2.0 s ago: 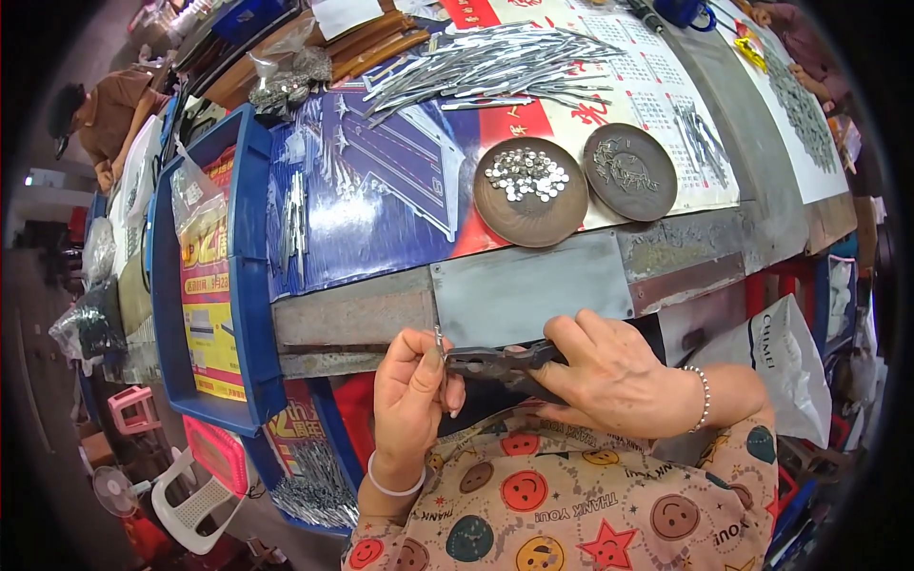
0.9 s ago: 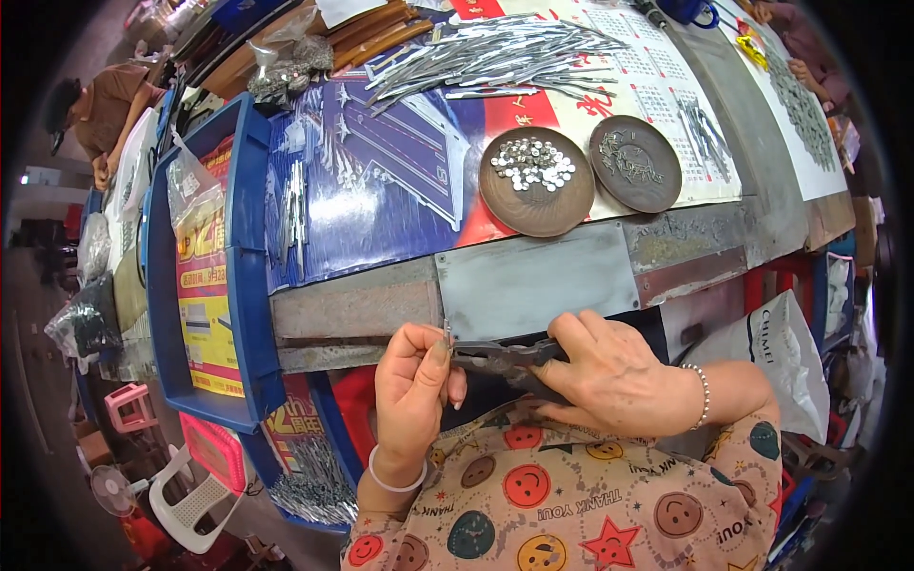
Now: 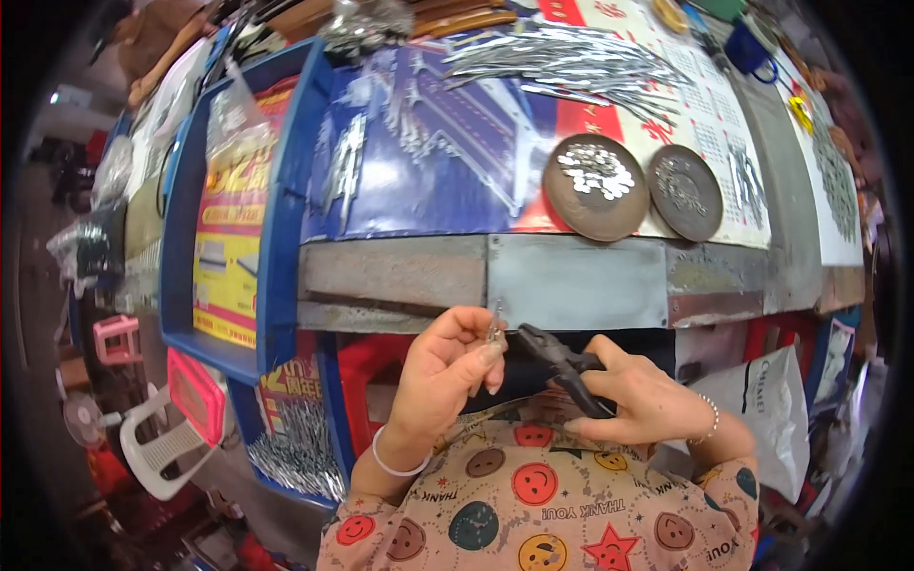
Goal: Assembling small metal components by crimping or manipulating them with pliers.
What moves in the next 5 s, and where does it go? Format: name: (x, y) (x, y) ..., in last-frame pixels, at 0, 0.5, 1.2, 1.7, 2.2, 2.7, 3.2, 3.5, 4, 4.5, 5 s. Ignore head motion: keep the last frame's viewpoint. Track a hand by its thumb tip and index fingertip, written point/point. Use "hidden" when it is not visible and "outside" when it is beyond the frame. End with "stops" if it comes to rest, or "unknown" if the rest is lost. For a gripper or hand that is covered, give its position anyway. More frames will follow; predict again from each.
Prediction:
dark pliers: (563, 368) (549, 369) (513, 391) (510, 400) (563, 383) (552, 387) (568, 345) (564, 315) (599, 350) (557, 352) (567, 354)
slim silver metal piece: (494, 330) (432, 365) hidden hidden hidden hidden hidden hidden hidden hidden hidden
slim silver metal piece: hidden hidden hidden hidden hidden (345, 226) (442, 292) (480, 278) (477, 295) (470, 306) (499, 323)
left hand: (490, 342)/(498, 325) (417, 385)/(445, 359) (314, 430)/(308, 424) (362, 358)/(362, 344) (341, 192)/(335, 184) (353, 242)/(342, 210) (436, 305)/(440, 285) (477, 288)/(479, 272) (476, 302)/(472, 288) (454, 306)/(469, 305) (487, 321)/(496, 327)
right hand: (578, 431)/(589, 402) (573, 414)/(570, 394) (533, 429)/(540, 404) (532, 438)/(539, 412) (576, 426)/(585, 404) (563, 427)/(572, 404) (558, 403)/(567, 382) (552, 372)/(576, 350) (562, 376)/(586, 352) (573, 399)/(581, 367) (589, 412)/(593, 374)

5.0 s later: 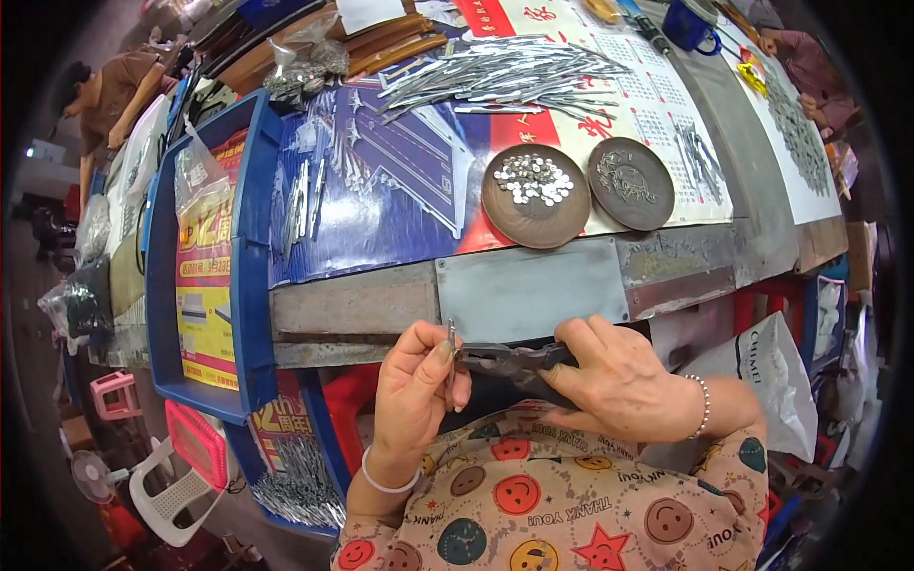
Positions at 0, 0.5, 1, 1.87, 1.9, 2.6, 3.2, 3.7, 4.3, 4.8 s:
dark pliers: (528, 363) (535, 362) (527, 373) (523, 388) (522, 390) (500, 399) (495, 410) (536, 402) (522, 344) (486, 327)
slim silver metal piece: hidden hidden hidden hidden hidden hidden hidden hidden (411, 298) (419, 318)
left hand: (440, 342)/(451, 347) (455, 341)/(459, 346) (449, 344)/(454, 349) (451, 346)/(453, 349) (448, 348)/(451, 351) (302, 455)/(299, 452) (322, 414)/(319, 405) (330, 173)/(316, 175) (408, 305)/(403, 297) (414, 323)/(414, 314)
right hand: (559, 415)/(556, 379) (560, 407)/(565, 380) (555, 423)/(549, 380) (553, 446)/(541, 425) (551, 449)/(535, 427) (534, 425)/(535, 405) (524, 446)/(531, 419) (553, 440)/(560, 417) (525, 398)/(542, 374) (507, 370)/(511, 346)

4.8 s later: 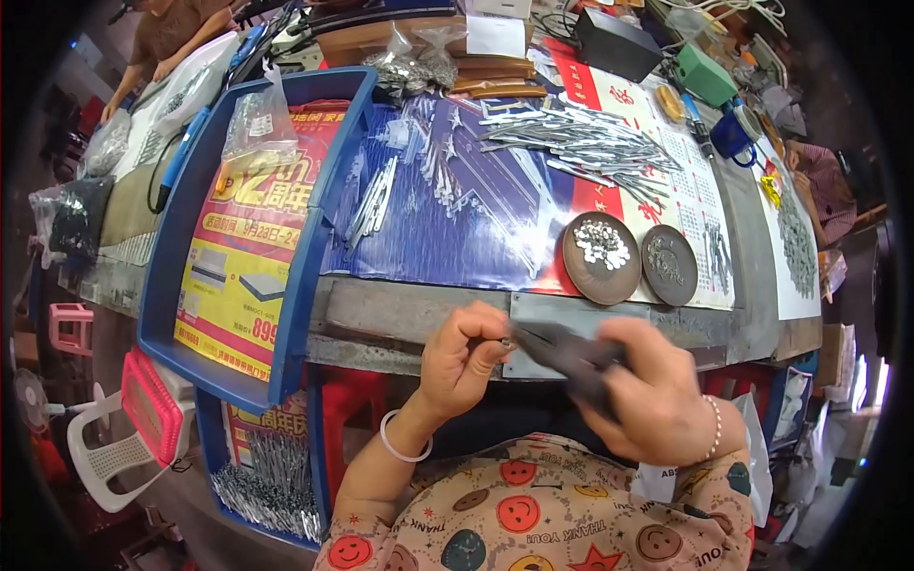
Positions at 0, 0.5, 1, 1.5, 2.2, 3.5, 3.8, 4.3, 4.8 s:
dark pliers: (574, 360) (580, 369) (565, 389) (570, 391) (563, 393) (527, 417) (537, 422) (557, 433) (547, 432)
slim silver metal piece: (506, 343) (497, 330) (517, 354) (535, 361) (524, 360) hidden hidden hidden hidden
left hand: (502, 347)/(499, 338) (492, 338)/(492, 330) (507, 355)/(515, 355) (525, 360)/(523, 365) (517, 360)/(516, 366) (308, 465)/(304, 463) (306, 457)/(304, 453) (408, 193)/(394, 183) (407, 198)/(392, 197)
right hand: (582, 398)/(597, 377) (584, 416)/(603, 397) (583, 437)/(589, 402) (591, 433)/(599, 406) (580, 439)/(584, 407) (552, 449)/(559, 434) (555, 456)/(564, 438) (569, 468)/(573, 450) (564, 466)/(566, 448)

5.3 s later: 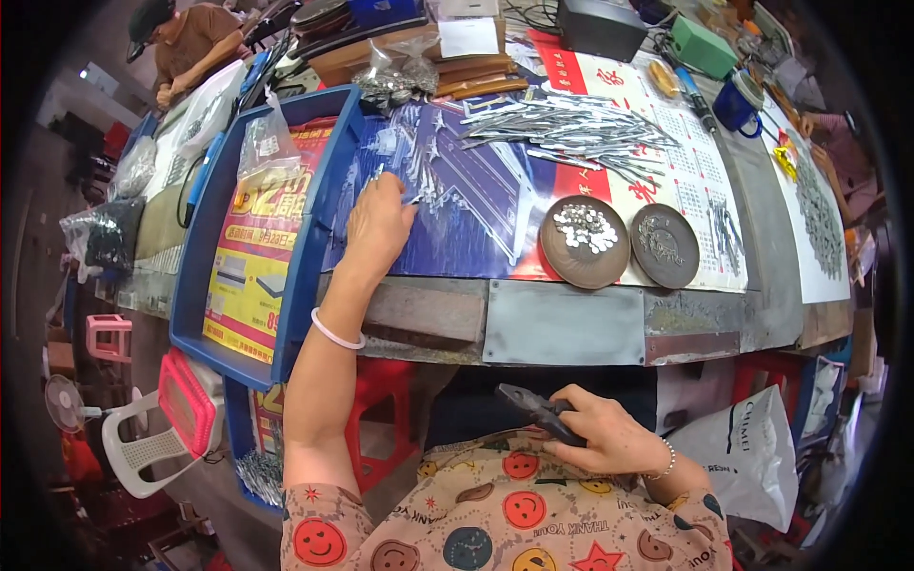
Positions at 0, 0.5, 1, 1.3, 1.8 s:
dark pliers: (544, 414) (531, 409) (545, 400) (565, 363) (534, 334)
slim silver metal piece: (411, 201) (422, 219) (436, 211) (488, 305) hidden
left hand: (407, 204)/(397, 193) (415, 210)/(404, 201) (434, 228)/(425, 222) (489, 317)/(487, 301) (488, 328)/(479, 313)
right hand: (551, 452)/(561, 435) (536, 450)/(551, 432) (543, 441)/(560, 423) (554, 406)/(563, 386) (543, 383)/(557, 354)

